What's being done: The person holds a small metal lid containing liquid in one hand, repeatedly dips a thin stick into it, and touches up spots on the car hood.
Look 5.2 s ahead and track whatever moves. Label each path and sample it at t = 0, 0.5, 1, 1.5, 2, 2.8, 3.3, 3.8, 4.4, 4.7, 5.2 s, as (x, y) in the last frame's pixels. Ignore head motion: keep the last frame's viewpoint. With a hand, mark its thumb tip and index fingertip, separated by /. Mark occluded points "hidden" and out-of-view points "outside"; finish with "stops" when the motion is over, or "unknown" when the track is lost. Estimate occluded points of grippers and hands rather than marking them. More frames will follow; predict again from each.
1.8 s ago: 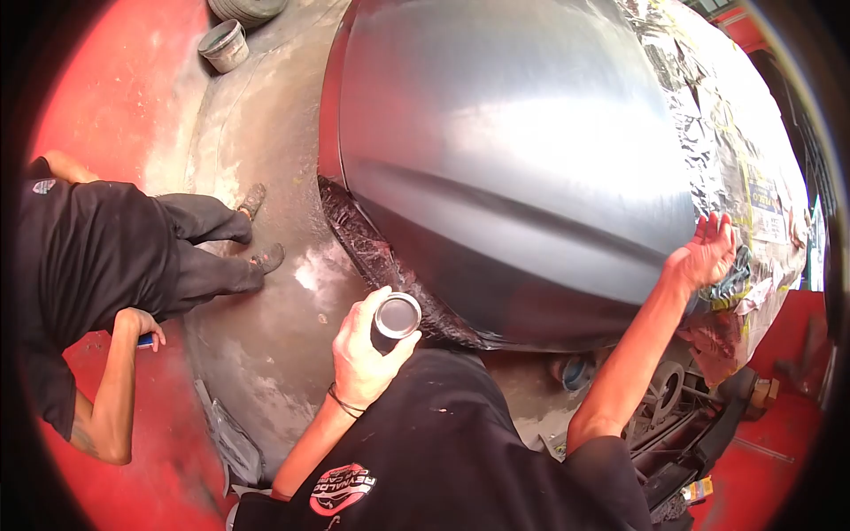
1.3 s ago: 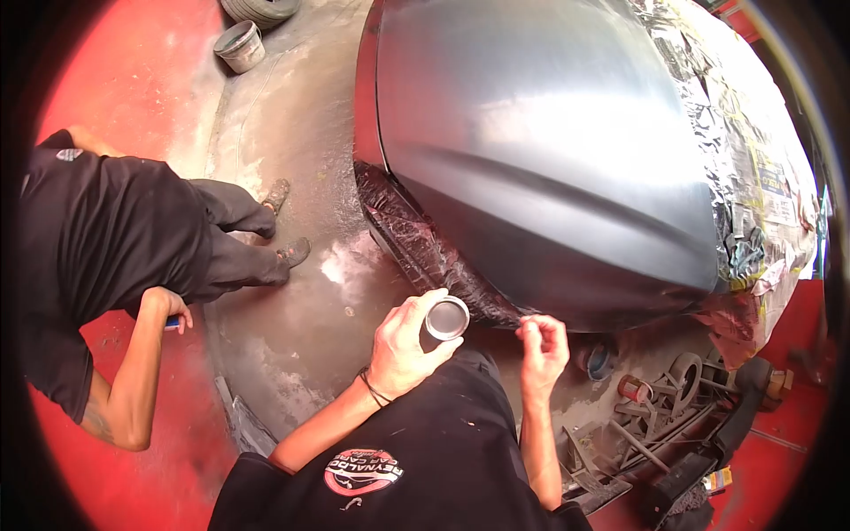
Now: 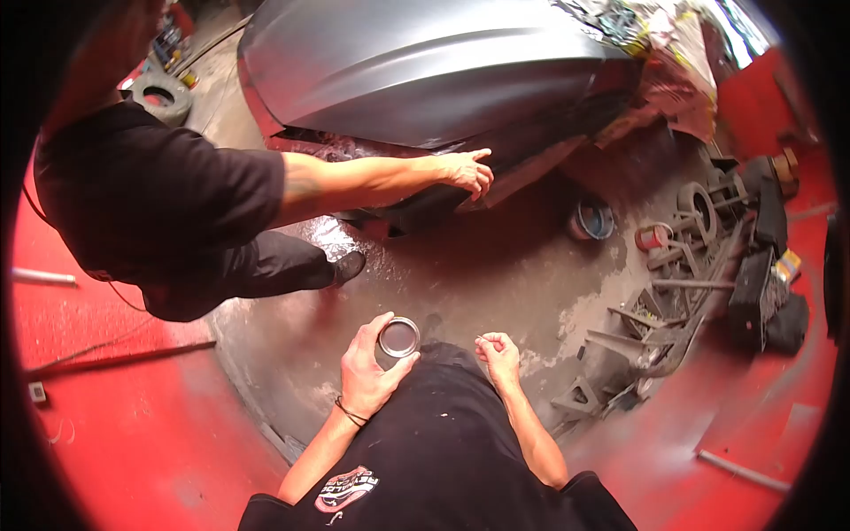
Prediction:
small round metal lid: (398, 339) (359, 396) (337, 410) (346, 393) (395, 338) (445, 253) (426, 199) (430, 178) (442, 165) (459, 163) (514, 165)
thin touch-up stick: (479, 342) (438, 390) (420, 397) (432, 381) (469, 347) hidden hidden hidden hidden hidden hidden
left hand: (412, 355)/(388, 314) (372, 411)/(351, 373) (352, 425)/(328, 389) (362, 410)/(337, 373) (413, 356)/(383, 317) (459, 267)/(436, 226) (435, 220)/(418, 178) (442, 201)/(418, 154) (452, 199)/(417, 145) (368, 303)/(373, 297) (335, 327)/(345, 329)
right hand: (478, 340)/(480, 339) (438, 391)/(440, 389) (419, 399)/(422, 396) (432, 383)/(435, 381) (469, 345)/(471, 343) (474, 239)/(472, 236) (447, 186)/(445, 187) (447, 165)/(443, 166) (460, 155)/(456, 157) (476, 154)/(472, 156) (533, 160)/(530, 161)

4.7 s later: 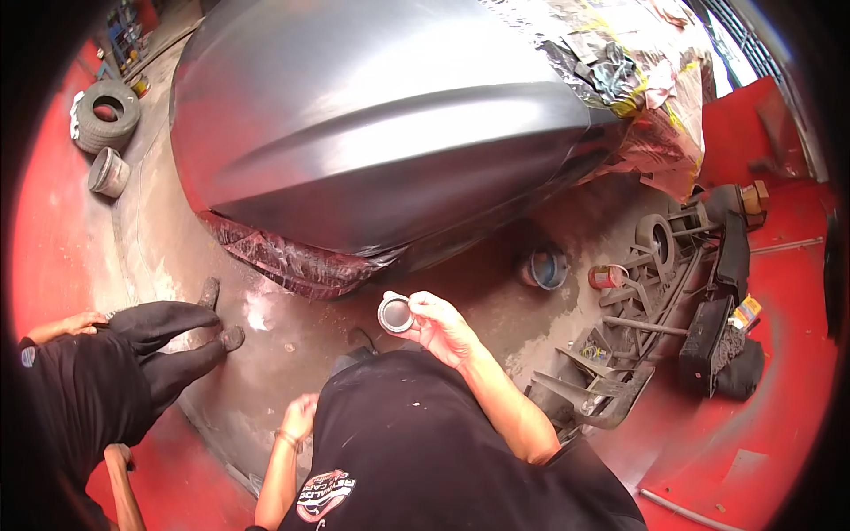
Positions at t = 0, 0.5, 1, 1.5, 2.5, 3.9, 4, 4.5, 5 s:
small round metal lid: (396, 315) (460, 302) (508, 314) (514, 315) (545, 262) (538, 227) (535, 231) (525, 235) (541, 178)
thin touch-up stick: hidden hidden hidden hidden hidden (560, 223) (559, 226) (542, 224) (564, 160)
left hand: (314, 403)/(318, 394) (289, 456)/(298, 455) outside (369, 499)/(382, 520) (436, 181)/(438, 131) (539, 251)/(538, 206) (536, 254)/(534, 211) (527, 257)/(522, 213) (550, 197)/(535, 158)
right hand: (416, 304)/(412, 302) (484, 297)/(480, 298) (531, 314)/(527, 309) (537, 316)/(531, 313) (565, 261)/(562, 260) (562, 226)/(565, 219) (560, 229)/(563, 221) (549, 225)/(549, 218) (567, 162)/(569, 154)

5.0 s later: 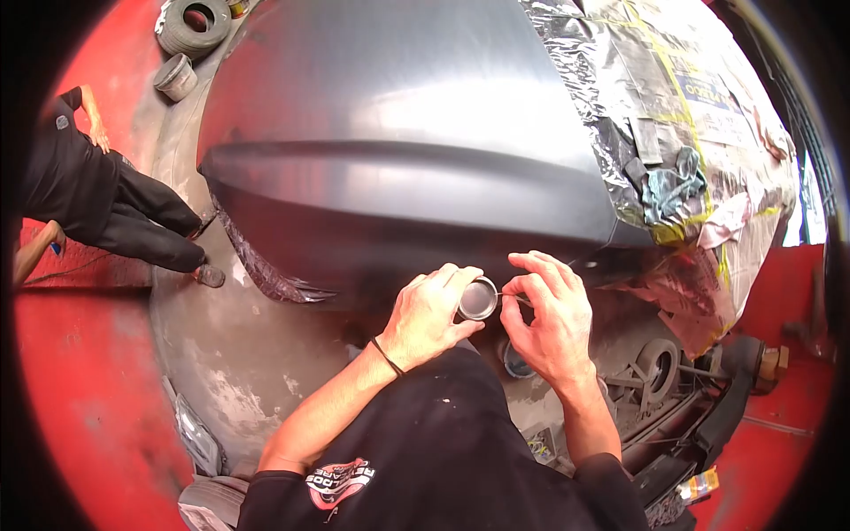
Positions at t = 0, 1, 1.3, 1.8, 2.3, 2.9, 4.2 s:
small round metal lid: (477, 299) (500, 276) (445, 302) (359, 340) (346, 341) stops
thin touch-up stick: (505, 295) (532, 275) (564, 201) (580, 122) (571, 116) (556, 115) (554, 116)
left hand: (478, 324)/(479, 273) (504, 301)/(496, 246) (458, 322)/(439, 270) (381, 352)/(337, 316) (369, 351)/(324, 318) stops
right hand: (510, 298)/(515, 290) (544, 277)/(548, 267) (568, 206)/(567, 203) (584, 119)/(584, 117) (574, 119)/(575, 117) (560, 114)/(561, 114) (558, 115)/(561, 114)

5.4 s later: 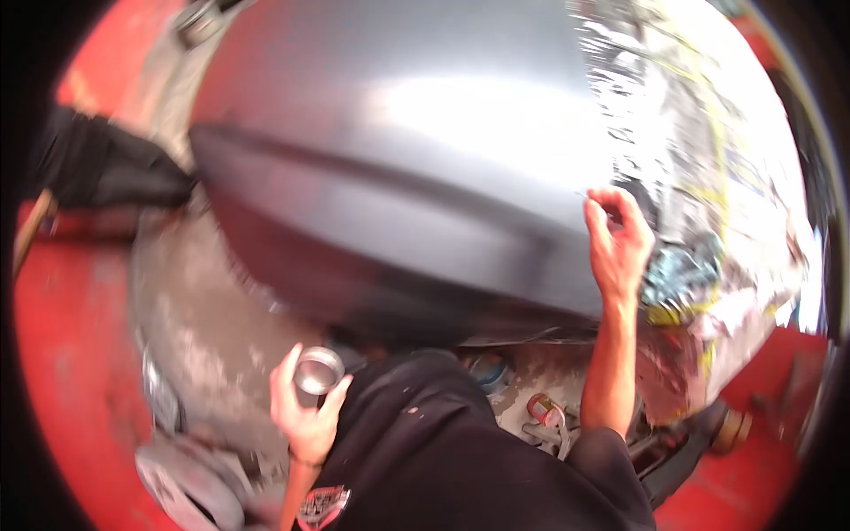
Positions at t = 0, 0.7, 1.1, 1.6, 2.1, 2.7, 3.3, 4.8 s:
small round metal lid: (317, 372) (237, 396) (212, 403) (195, 353) (172, 292) (162, 273) (184, 305) (175, 313)
thin touch-up stick: (584, 196) (233, 398) (201, 407) (350, 388) (469, 377) (554, 246) (617, 154) (599, 126)
left hand: (345, 379)/(297, 347) (254, 406)/(216, 374) (227, 414)/(194, 382) (215, 366)/(181, 330) (188, 305)/(162, 270) (177, 285)/(156, 253) (202, 310)/(174, 286) (192, 313)/(166, 297)
right hand: (593, 204)/(595, 198) (249, 395)/(233, 397) (218, 411)/(204, 413) (355, 392)/(359, 388) (469, 379)/(470, 379) (559, 250)/(562, 245) (620, 155)/(624, 155) (603, 122)/(607, 125)

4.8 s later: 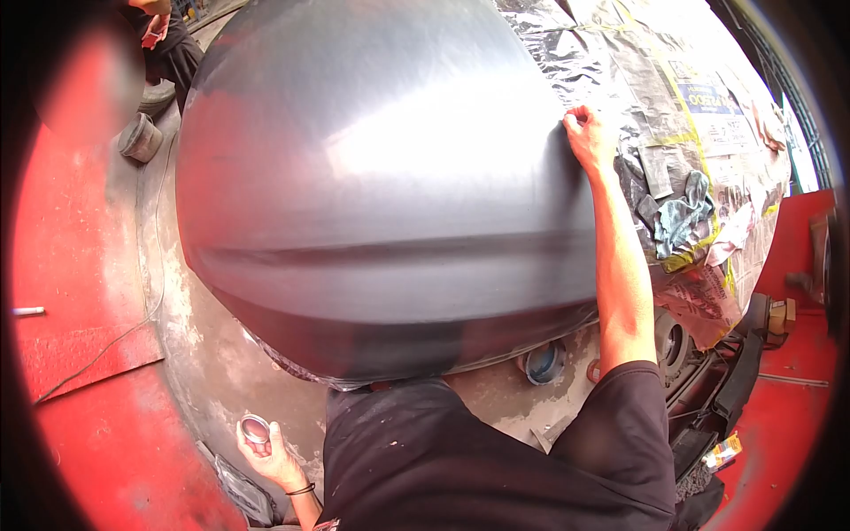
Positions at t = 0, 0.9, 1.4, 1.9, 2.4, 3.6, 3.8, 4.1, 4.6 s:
small round metal lid: (255, 431) (257, 429) (257, 428) (274, 418) (281, 434) (256, 443) (253, 448) stops
thin touch-up stick: (564, 119) (563, 119) (575, 116) (268, 414) (269, 431) (603, 145) (594, 145) stops
left hand: (272, 426)/(240, 421) (273, 424)/(241, 418) (276, 421)/(240, 414) (292, 422)/(248, 411) (297, 437)/(257, 426) (270, 436)/(243, 431) (266, 439)/(242, 435) stops
right hand: (567, 114)/(571, 115) (566, 114)/(570, 114) (574, 121)/(578, 116) (277, 407)/(265, 406) (282, 427)/(268, 428) (606, 149)/(606, 144) (596, 144)/(596, 139) stops

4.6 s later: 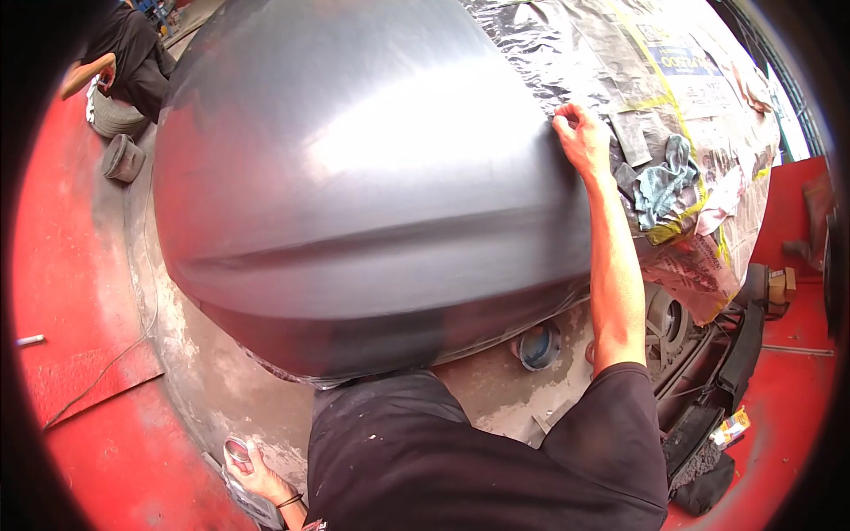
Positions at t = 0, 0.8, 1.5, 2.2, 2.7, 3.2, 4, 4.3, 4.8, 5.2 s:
small round metal lid: (238, 453) (236, 452) (238, 460) (239, 455) (238, 452) (238, 452) (227, 444) (201, 427) (171, 416) (187, 420)
thin touch-up stick: (552, 117) (551, 117) (547, 103) (538, 101) (538, 101) (538, 101) (592, 216) (531, 390) (355, 439) (251, 443)
left hand: (248, 444)/(227, 443) (246, 441)/(225, 441) (248, 448)/(226, 448) (248, 444)/(227, 445) (246, 443)/(225, 443) (248, 441)/(226, 442) (239, 435)/(215, 434) (213, 424)/(189, 416) (183, 423)/(161, 404) (200, 432)/(177, 406)
right hand: (558, 117)/(558, 110) (554, 118)/(557, 114) (549, 103)/(551, 100) (540, 101)/(543, 98) (540, 101)/(544, 98) (540, 102)/(544, 99) (594, 225)/(598, 217) (534, 389)/(539, 385) (357, 443)/(360, 440) (257, 447)/(256, 444)

